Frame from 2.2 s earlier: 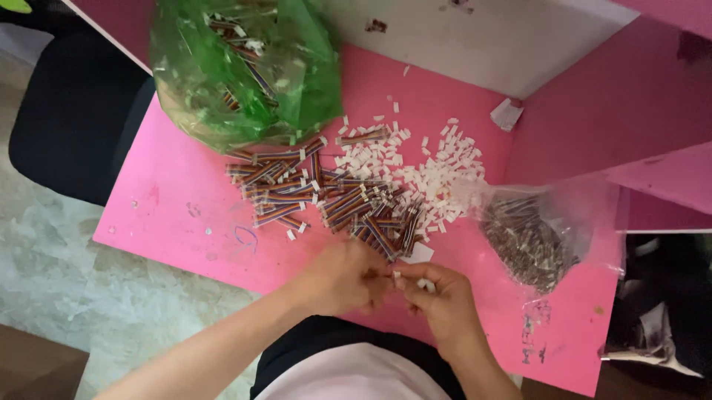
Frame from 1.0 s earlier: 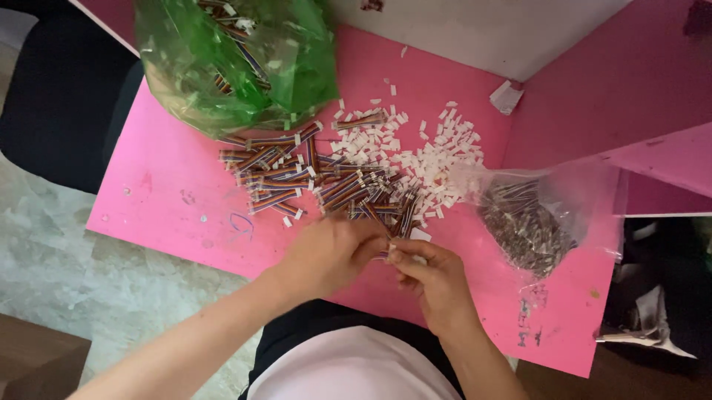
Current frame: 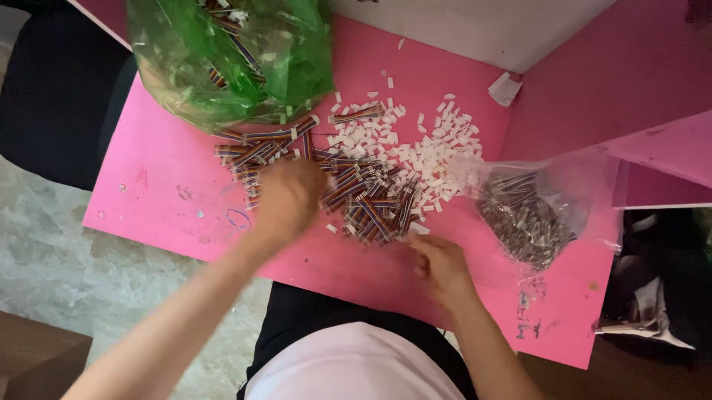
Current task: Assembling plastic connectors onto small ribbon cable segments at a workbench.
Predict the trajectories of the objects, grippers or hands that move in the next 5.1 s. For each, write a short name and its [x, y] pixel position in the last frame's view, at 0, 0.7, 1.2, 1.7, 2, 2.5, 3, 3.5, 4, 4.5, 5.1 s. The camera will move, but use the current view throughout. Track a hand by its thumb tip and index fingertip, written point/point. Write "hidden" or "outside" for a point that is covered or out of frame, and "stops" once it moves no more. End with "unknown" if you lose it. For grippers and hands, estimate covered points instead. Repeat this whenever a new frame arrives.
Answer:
multicolored ribbon cable segment: [373, 218] [388, 225] [378, 235] [366, 267] [362, 255] [365, 263] [351, 270] [351, 271] [356, 266] [375, 262] [375, 249]
small white plastic connector: hidden hidden hidden hidden hidden [400, 259] [399, 262] [398, 264] [397, 263] [397, 263] [391, 246]
left hand: [316, 188]/[323, 183] [378, 235]/[392, 237] [379, 213]/[394, 217] [392, 240]/[401, 252] [378, 240]/[389, 253] [385, 266]/[396, 272] [381, 265]/[378, 279] [380, 267]/[381, 279] [380, 265]/[379, 275] [382, 269]/[378, 273] [373, 260]/[377, 262]
right hand: [410, 238]/[405, 240] [396, 252]/[390, 253] [389, 268]/[380, 270] [409, 228]/[392, 226] [420, 244]/[405, 222] [410, 263]/[392, 248] [415, 263]/[396, 251] [414, 263]/[395, 251] [410, 266]/[394, 250] [410, 264]/[392, 251] [396, 253]/[391, 245]

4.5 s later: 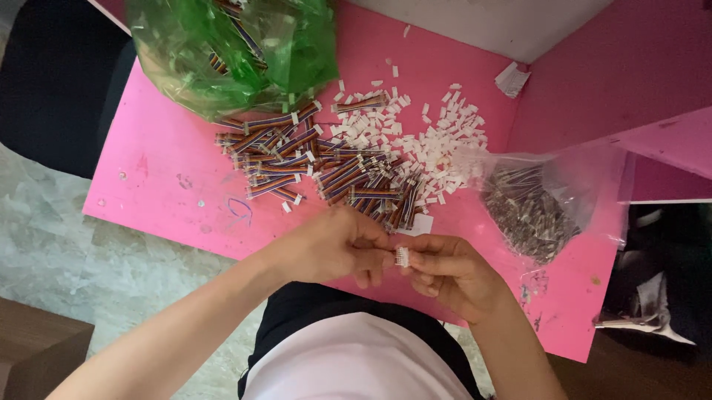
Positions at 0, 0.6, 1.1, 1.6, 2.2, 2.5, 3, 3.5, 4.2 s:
multicolored ribbon cable segment: [375, 194] [375, 194] [375, 194] [375, 194] [385, 216] [381, 210] [372, 252] [359, 248] [371, 258]
small white plastic connector: [403, 257] [396, 239] [392, 245] hidden hidden hidden hidden hidden hidden
small white plastic connector: hidden hidden hidden hidden hidden hidden hidden [412, 231] [401, 256]
left hand: [387, 262]/[384, 266] [379, 253]/[382, 256] [376, 258]/[374, 256] [327, 197]/[332, 191] [367, 225]/[361, 224] [381, 242]/[383, 235] [381, 229]/[393, 240] [378, 225]/[387, 234] [384, 262]/[393, 272]
right hand: [416, 257]/[398, 244] [401, 246]/[396, 238] [395, 251]/[391, 242] [405, 235]/[398, 229] [395, 222]/[381, 231] [387, 244]/[379, 245] [409, 236]/[391, 235] [415, 233]/[395, 200] [406, 256]/[391, 247]

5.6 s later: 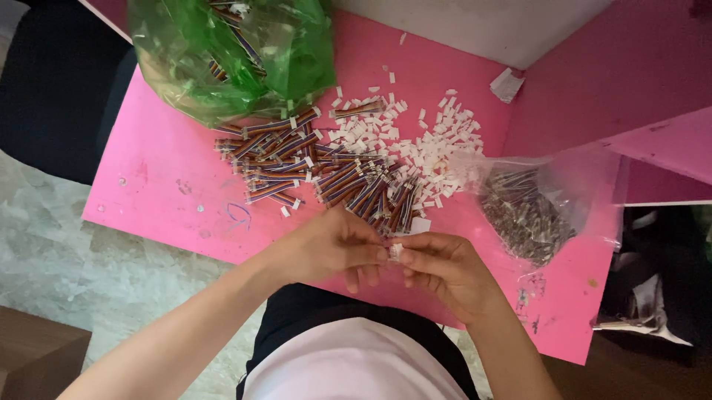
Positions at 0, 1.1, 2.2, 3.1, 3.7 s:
multicolored ribbon cable segment: [380, 252] [379, 248] [379, 247] [374, 233] hidden
small white plastic connector: [396, 251] [391, 247] [391, 244] [382, 235] hidden
left hand: [382, 257]/[377, 269] [381, 257]/[373, 264] [373, 249]/[371, 250] [365, 231]/[363, 222] [279, 185]/[298, 93]
right hand: [410, 255]/[397, 243] [392, 254]/[389, 247] [396, 249]/[391, 239] [387, 241]/[380, 234] [406, 234]/[399, 231]

